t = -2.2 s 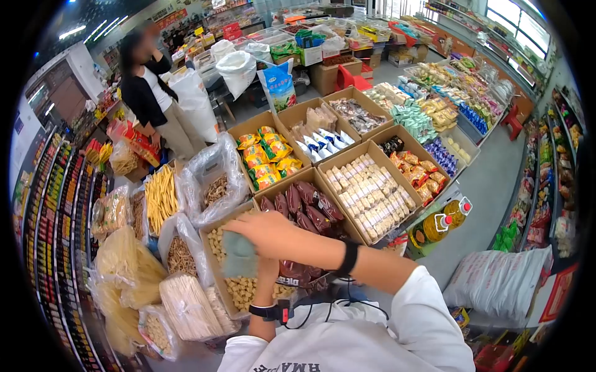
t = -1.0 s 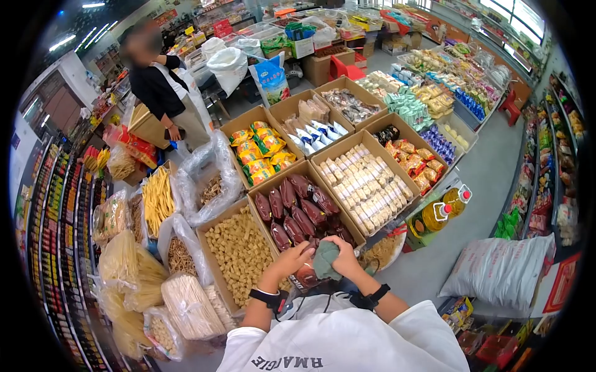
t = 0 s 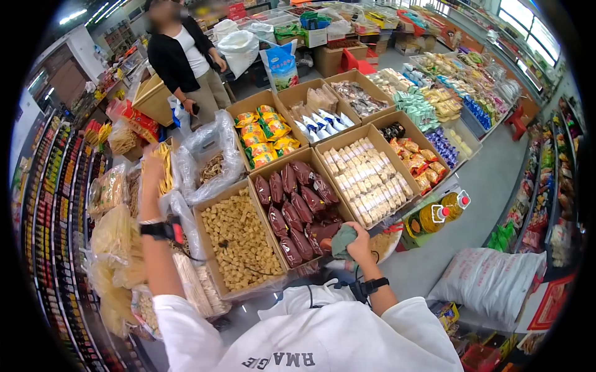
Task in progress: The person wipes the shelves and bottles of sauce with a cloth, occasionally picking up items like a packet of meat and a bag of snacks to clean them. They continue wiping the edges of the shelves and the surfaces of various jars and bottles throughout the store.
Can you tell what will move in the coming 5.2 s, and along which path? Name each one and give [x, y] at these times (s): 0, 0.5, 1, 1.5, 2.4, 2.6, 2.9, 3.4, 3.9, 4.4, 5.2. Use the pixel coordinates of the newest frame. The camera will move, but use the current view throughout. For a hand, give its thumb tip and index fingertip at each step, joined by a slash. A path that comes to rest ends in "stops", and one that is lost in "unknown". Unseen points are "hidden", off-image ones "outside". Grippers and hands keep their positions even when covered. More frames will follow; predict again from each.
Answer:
green cleaning cloth: [343, 242] [337, 246] [330, 246] [323, 246] [336, 257] [338, 258] [343, 259] [373, 264] [371, 262] [307, 260] [310, 264]
dark red meat packet: [324, 239] [323, 242] [315, 242] [300, 242] [298, 248] [300, 248] [314, 230] [326, 227] stops
left hand: [141, 154]/[137, 145] [261, 198]/[254, 180] [93, 150]/[85, 146] [242, 210]/[247, 204] [289, 248]/[279, 239] [293, 249]/[283, 246] [311, 236]/[299, 233] [331, 244]/[321, 233] [322, 247]/[319, 244] [289, 263]/[288, 261] [279, 301]/[275, 289]
right hand: [345, 235]/[347, 224] [328, 242]/[331, 230] [332, 242]/[333, 230] [325, 242]/[324, 231] [339, 255]/[339, 244] [342, 256]/[341, 245] [348, 257]/[349, 246] [378, 266]/[380, 256] [369, 258]/[374, 249] [312, 263]/[301, 257] [313, 261]/[304, 256]

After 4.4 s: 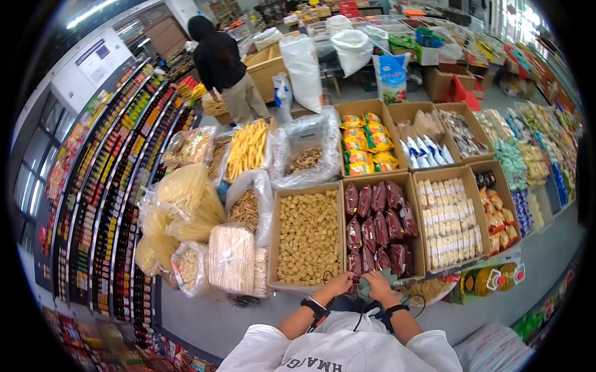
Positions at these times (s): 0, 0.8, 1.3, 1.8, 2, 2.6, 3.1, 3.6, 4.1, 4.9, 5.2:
green cleaning cloth: [369, 286] [369, 289] [360, 296] [364, 298] [357, 300] [259, 313] [166, 343] [135, 347] [120, 322] [102, 255] [106, 230]
left hand: [352, 281]/[352, 279] [328, 315]/[330, 302] [331, 333]/[331, 325] [303, 326]/[305, 325] [288, 339]/[287, 341] [252, 335]/[251, 330] [173, 350]/[172, 348] [152, 363]/[154, 364] [121, 332]/[120, 330] [101, 264]/[101, 265] [103, 238]/[103, 238]
right hand: [372, 290]/[365, 280] [373, 288]/[367, 280] [365, 294]/[357, 287] [367, 297]/[362, 287] [361, 300]/[355, 290] [256, 305]/[252, 300] [163, 343]/[160, 338] [135, 346]/[132, 343] [120, 320]/[117, 318] [104, 251]/[102, 249] [108, 227]/[107, 225]

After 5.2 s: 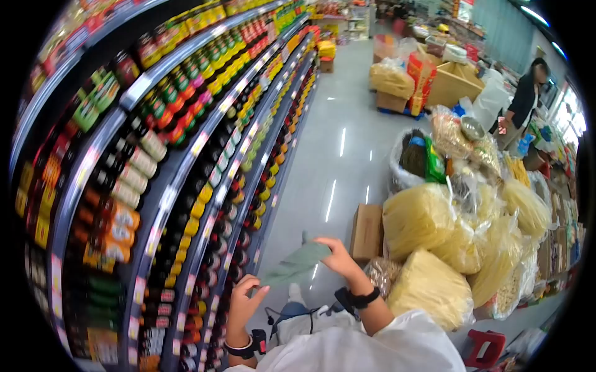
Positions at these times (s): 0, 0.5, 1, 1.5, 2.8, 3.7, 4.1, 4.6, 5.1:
green cleaning cloth: [296, 263] [386, 182] [374, 119] [271, 96] [236, 88] [245, 80] [249, 77] [259, 67] [273, 52]
left hand: [267, 290]/[260, 289] [326, 51]/[319, 38] [350, 113]/[359, 100] [267, 97]/[262, 91] [248, 93]/[238, 92] [252, 85]/[245, 83] [254, 84]/[248, 81] [263, 72]/[257, 68] [275, 55]/[271, 52]
right hand: [314, 255]/[307, 247] [389, 183]/[389, 178] [375, 127]/[382, 114] [274, 98]/[276, 91] [236, 89]/[239, 83] [245, 80]/[246, 76] [248, 76]/[248, 72] [259, 66]/[257, 63] [272, 54]/[270, 51]

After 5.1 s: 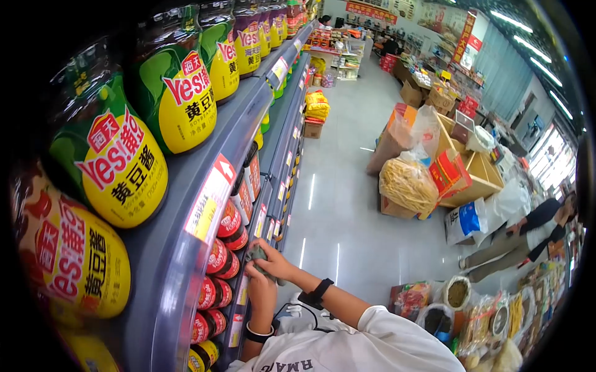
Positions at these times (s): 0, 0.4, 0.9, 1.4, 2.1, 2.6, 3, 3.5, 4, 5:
green cleaning cloth: [257, 256] [266, 234] [275, 191] [276, 151] [286, 115] [297, 89] [295, 90] [298, 81] [302, 76] [311, 79]
left hand: [266, 271]/[253, 260] [274, 252]/[262, 239] [284, 207]/[272, 195] [297, 156]/[281, 155] [299, 120]/[290, 119] [307, 90]/[296, 90] [305, 86]/[294, 84] [306, 83]/[294, 83] [308, 78]/[297, 77] [318, 83]/[305, 82]
right hand: [257, 260]/[250, 248] [265, 237]/[264, 225] [275, 195]/[279, 186] [290, 152]/[280, 140] [298, 117]/[291, 108] [306, 91]/[307, 85] [300, 92]/[300, 94] [303, 82]/[306, 75] [308, 70]/[307, 69] [305, 72]/[310, 73]

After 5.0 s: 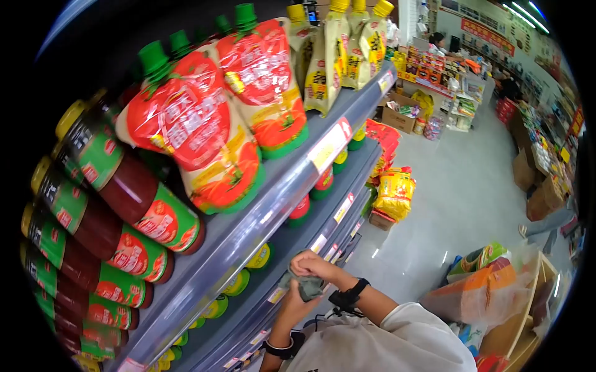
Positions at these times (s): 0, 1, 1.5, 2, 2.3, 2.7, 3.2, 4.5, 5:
green cleaning cloth: [306, 285] [267, 333] [281, 301] [273, 311] [270, 316] [269, 321] [251, 329] [247, 319] [247, 317]
left hand: [320, 296]/[299, 277] [280, 349]/[269, 333] [292, 318]/[285, 303] [274, 326]/[269, 318] [263, 332]/[261, 335] [243, 345]/[248, 353] [207, 360]/[217, 362] [228, 332]/[229, 335] [222, 326]/[227, 332]
right hand: [297, 268]/[307, 273] [250, 325]/[260, 326] [286, 283]/[287, 292] [281, 299]/[273, 288] [277, 301]/[270, 287] [295, 279]/[285, 277] [300, 267]/[298, 271] [274, 302]/[268, 295] [264, 302]/[265, 294]

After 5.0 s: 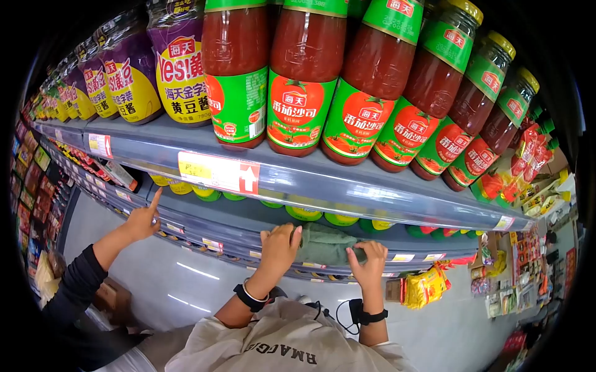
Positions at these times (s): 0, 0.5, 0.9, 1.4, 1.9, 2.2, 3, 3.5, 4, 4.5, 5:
green cleaning cloth: [326, 246] [294, 247] [304, 249] [408, 254] [450, 252] [453, 247] [380, 249] [290, 232] [322, 249] [349, 250] [343, 254]
left hand: [301, 230]/[293, 237] [289, 228]/[284, 236] [290, 243]/[282, 231] [399, 274]/[403, 267] [443, 266]/[444, 262] [444, 263]/[448, 260] [364, 261]/[370, 255] [273, 233]/[271, 213] [286, 244]/[276, 221] [296, 248]/[297, 245] [293, 258]/[293, 251]
right hand: [350, 251]/[358, 248] [301, 255]/[310, 243] [314, 253]/[316, 250] [423, 250]/[424, 251] [459, 249]/[458, 250] [463, 246]/[461, 249] [392, 246]/[391, 249] [296, 250]/[302, 244] [357, 254]/[362, 249] [389, 260]/[391, 255] [386, 264]/[390, 261]

